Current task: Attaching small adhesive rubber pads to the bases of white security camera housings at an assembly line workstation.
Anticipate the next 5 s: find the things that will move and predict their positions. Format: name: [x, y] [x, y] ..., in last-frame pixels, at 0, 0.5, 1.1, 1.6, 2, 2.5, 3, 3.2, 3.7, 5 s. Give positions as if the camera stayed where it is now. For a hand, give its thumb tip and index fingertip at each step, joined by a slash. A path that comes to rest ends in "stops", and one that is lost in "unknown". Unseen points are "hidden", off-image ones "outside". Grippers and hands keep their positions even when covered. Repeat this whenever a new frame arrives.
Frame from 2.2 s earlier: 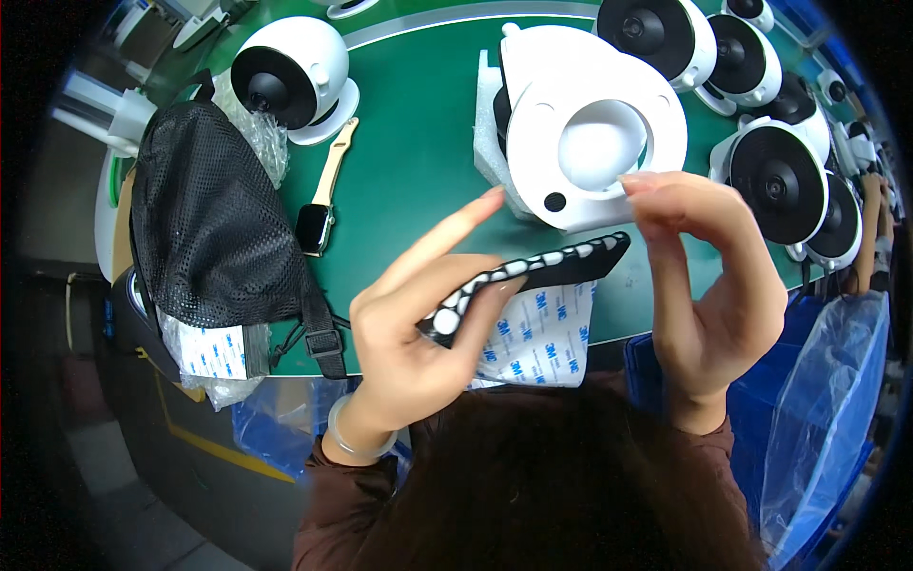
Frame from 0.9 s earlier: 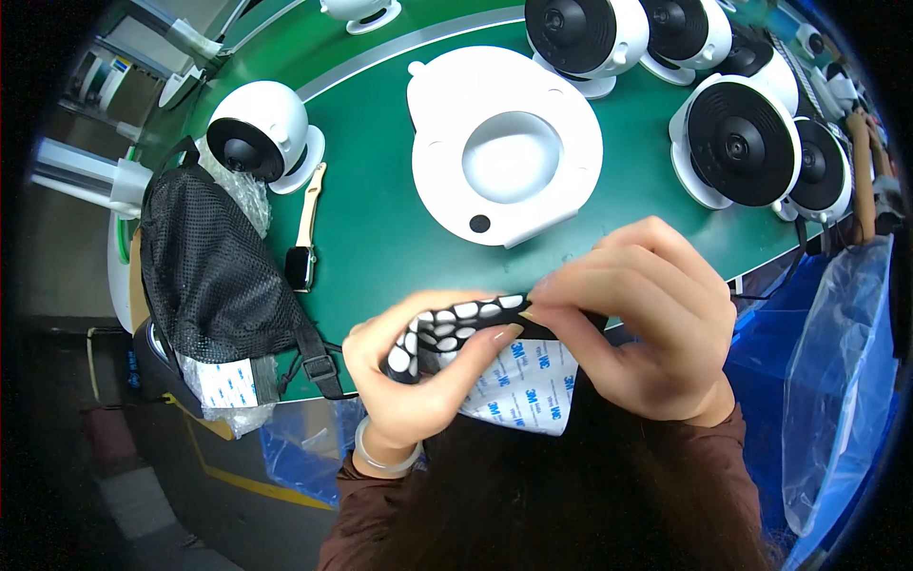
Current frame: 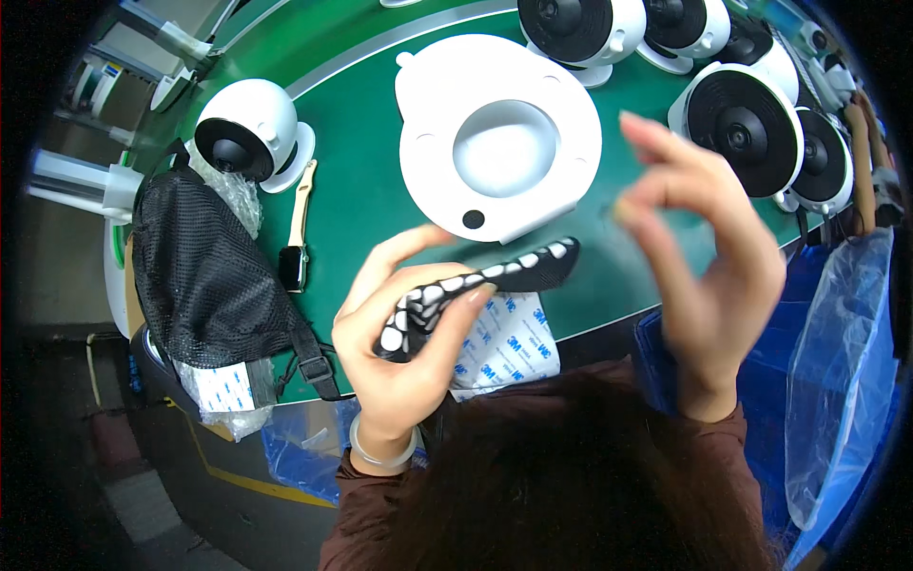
black sheet of adhesive rubber pads: [478, 297] [480, 278] [480, 278] [458, 343] [465, 323] [454, 339] [450, 323] [442, 323] [455, 301] [428, 343]
small black rubber pad: [616, 213] [582, 172] [576, 172] stops
small black rubber pad: hidden hidden hidden hidden hidden hidden hidden [506, 288] [561, 103] [551, 93]
left hand: [469, 289]/[459, 267] [483, 275]/[469, 247] [482, 277]/[468, 245] [452, 344]/[447, 325] [460, 322]/[449, 299] [479, 328]/[458, 311] [472, 309]/[454, 303] [462, 309]/[442, 301] [470, 286]/[461, 266] [468, 325]/[447, 307]
right hand: [627, 223]/[632, 213] [595, 172]/[602, 161] [586, 169]/[597, 163] [610, 184]/[618, 136] [592, 239]/[611, 175] [550, 308]/[555, 291] [558, 324]/[553, 284] [537, 294]/[535, 275] [587, 92]/[583, 87] [538, 310]/[539, 278]

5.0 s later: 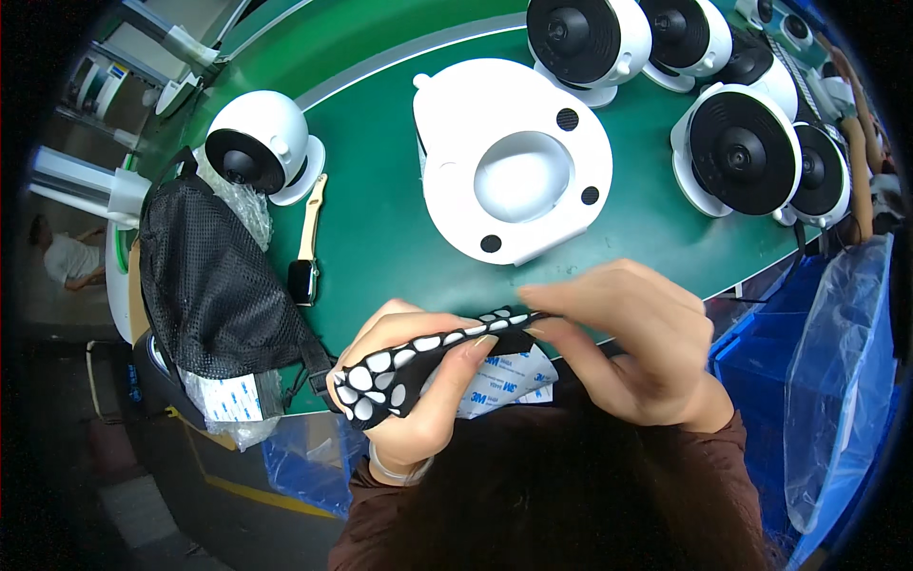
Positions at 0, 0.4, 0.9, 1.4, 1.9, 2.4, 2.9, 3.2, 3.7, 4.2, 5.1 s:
black sheet of adhesive rubber pads: [445, 357] [419, 332] [451, 307] [447, 310] [449, 305] [433, 288] [418, 348] [424, 362] [418, 360] [415, 348] [450, 359]
white camera housing: [514, 160] [514, 160] [497, 154] [485, 153] [489, 161] [480, 143] [305, 13] [329, 20] outside stops
small black rubber pad: hidden [512, 380] [471, 177] [470, 179] [476, 175] [455, 151] hidden hidden hidden hidden hidden
left hand: [482, 339]/[463, 323] [462, 307]/[438, 281] [488, 305]/[438, 210] [488, 304]/[443, 212] [491, 302]/[447, 213] [470, 284]/[427, 198] [439, 344]/[430, 316] [452, 366]/[442, 326] [441, 356]/[433, 328] [427, 340]/[418, 319] [465, 350]/[465, 331]
right hand: [549, 326]/[552, 296] [553, 346]/[558, 345] [499, 164]/[499, 150] [493, 168]/[499, 156] [493, 157]/[502, 99] [458, 111]/[489, 102] [309, 23]/[312, 9] [393, 21]/[377, 32] [391, 67]/[391, 63] [623, 186]/[620, 164] [540, 26]/[580, 9]

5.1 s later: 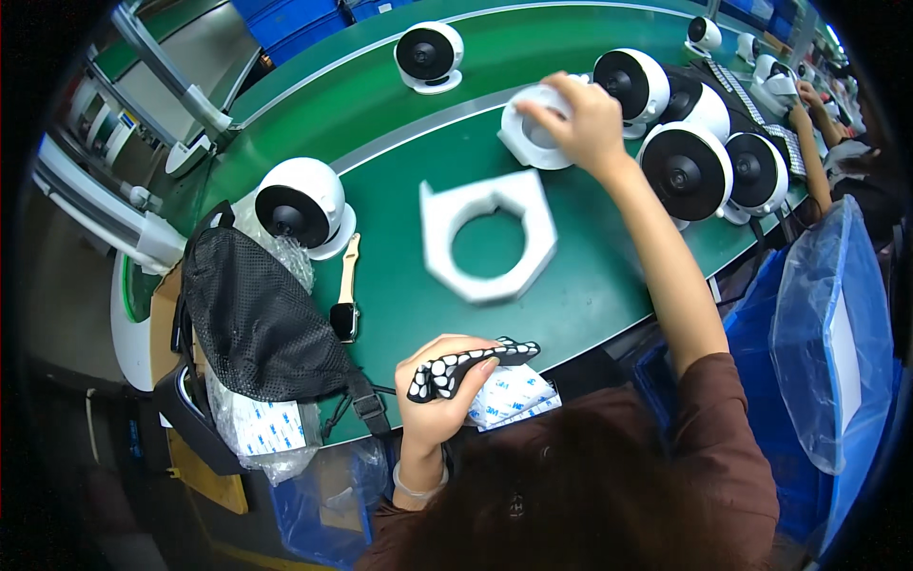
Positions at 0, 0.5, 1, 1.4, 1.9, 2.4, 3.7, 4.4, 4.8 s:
black sheet of adhesive rubber pads: [478, 371] [488, 376] [476, 366] [474, 365] [452, 351] [514, 335] [480, 324] [517, 315] [503, 326]
white camera housing: [549, 124] [473, 205] [456, 224] [462, 240] [454, 229] [454, 229] [454, 229] [481, 222] [477, 227]
white foam ring holder: [489, 238] [466, 294] [465, 295] [439, 269] [403, 232] stops
small black rubber pad: hidden hidden hidden hidden hidden hidden [540, 365] [483, 281] [479, 278]
left hand: [489, 363]/[488, 346] [502, 364]/[493, 345] [489, 354]/[478, 335] [489, 354]/[478, 335] [465, 334]/[452, 331] [496, 340]/[486, 323] [459, 328]/[451, 325] [503, 318]/[500, 301] [483, 338]/[473, 327]
right hand: [518, 109]/[546, 89] [409, 157]/[447, 155] [368, 219]/[416, 196] [400, 229]/[390, 191] [679, 552]/outside [572, 312]/[567, 291] [560, 351]/[559, 348] [511, 268]/[505, 260] [524, 248]/[514, 229]

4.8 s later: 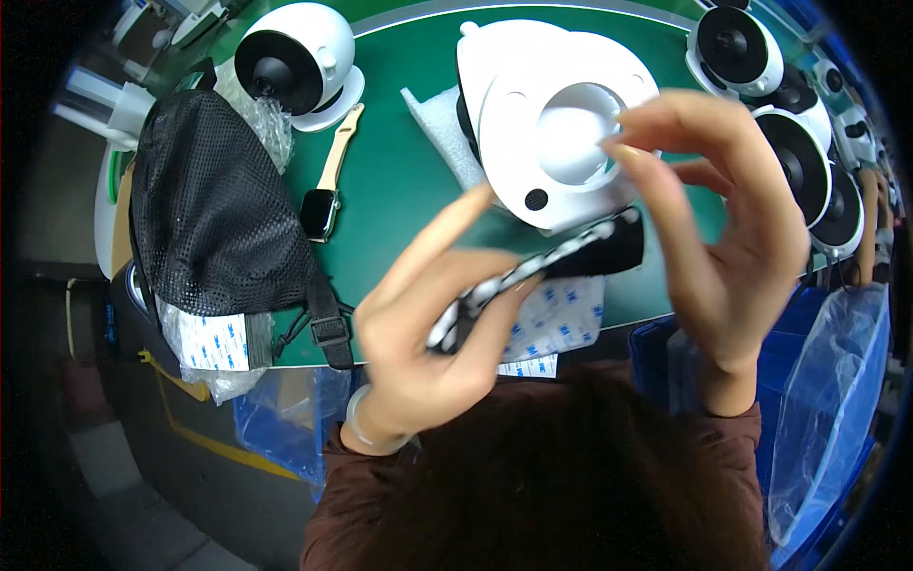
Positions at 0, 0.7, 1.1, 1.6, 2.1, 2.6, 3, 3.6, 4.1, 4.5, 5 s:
black sheet of adhesive rubber pads: [542, 276] [538, 292] [562, 267] [560, 268] [557, 267] [553, 265] [546, 274] [533, 269] stops
white camera housing: [553, 121] [558, 122] [572, 123] [570, 121] [561, 130] [570, 123] [575, 121] [563, 133] [561, 132] [568, 127] [569, 132]
small black rubber pad: hidden hidden [653, 180] [630, 180] [627, 193] stops
left hand: [506, 284]/[499, 266] [494, 298]/[495, 273] [522, 281]/[526, 251] [520, 270]/[526, 242] unknown
right hand: [620, 178]/[618, 144] [639, 304]/[649, 302] [665, 179]/[664, 164] [642, 182]/[644, 168] [651, 181]/[669, 133] [672, 229]/[675, 177] [627, 268]/[635, 244] [636, 274]/[644, 261] [655, 129]/[654, 116] [641, 130]/[645, 117] [647, 130]/[651, 100]

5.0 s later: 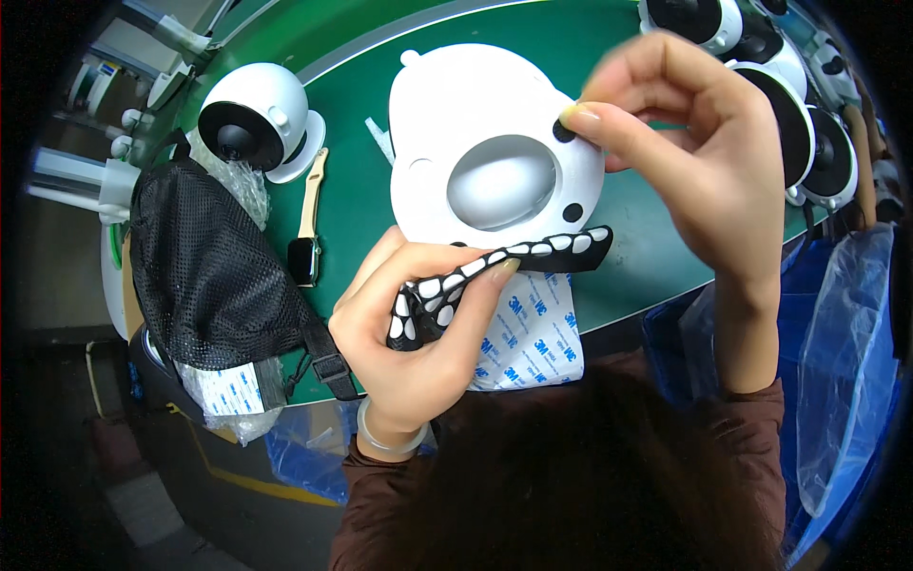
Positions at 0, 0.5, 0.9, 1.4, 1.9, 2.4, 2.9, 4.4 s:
black sheet of adhesive rubber pads: [499, 278] [495, 276] [486, 362] [530, 332] [534, 339] [515, 346] [486, 297] [463, 305]
white camera housing: [492, 150] [489, 148] [492, 148] [492, 148] [492, 148] [492, 148] [492, 148] [546, 18]
small black rubber pad: [458, 244] [458, 244] [458, 244] [458, 244] [458, 244] [458, 244] [458, 244] outside
small black rubber pad: [572, 213] [572, 213] [572, 213] [572, 213] [572, 213] [572, 213] [572, 213] [657, 36]
left hand: [495, 277]/[476, 256] [494, 270]/[473, 255] [479, 354]/[469, 323] [520, 331]/[503, 315] [523, 335]/[514, 317] [507, 324]/[498, 309] [427, 292]/[426, 278] [419, 301]/[425, 274]
right hand: [581, 124]/[583, 90] [572, 133]/[552, 102] [564, 342]/[568, 269] [590, 303]/[589, 282] [577, 321]/[579, 296] [569, 312]/[570, 295] [599, 326]/[599, 297] outside

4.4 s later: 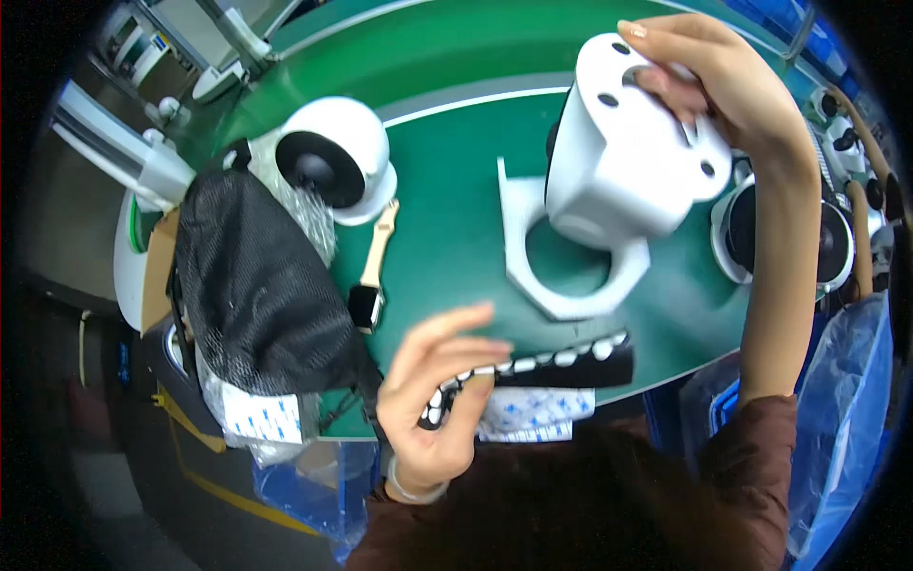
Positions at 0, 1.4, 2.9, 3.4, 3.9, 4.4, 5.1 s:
black sheet of adhesive rubber pads: [528, 380] [504, 372] [552, 369] [537, 376] [534, 364] [535, 375] [530, 378]
white camera housing: [628, 143] [654, 15] stops
left hand: [488, 373]/[499, 351] [457, 360]/[455, 348] [551, 343]/[540, 327] [549, 346]/[534, 338] [523, 346]/[511, 343] [527, 366]/[520, 351] [518, 370]/[512, 354]
right hand: [620, 33]/[634, 76] [576, 365]/[587, 315] [587, 326]/[589, 313] [582, 332]/[579, 328] [575, 335]/[588, 311] [588, 345]/[598, 325] [589, 348]/[598, 320]

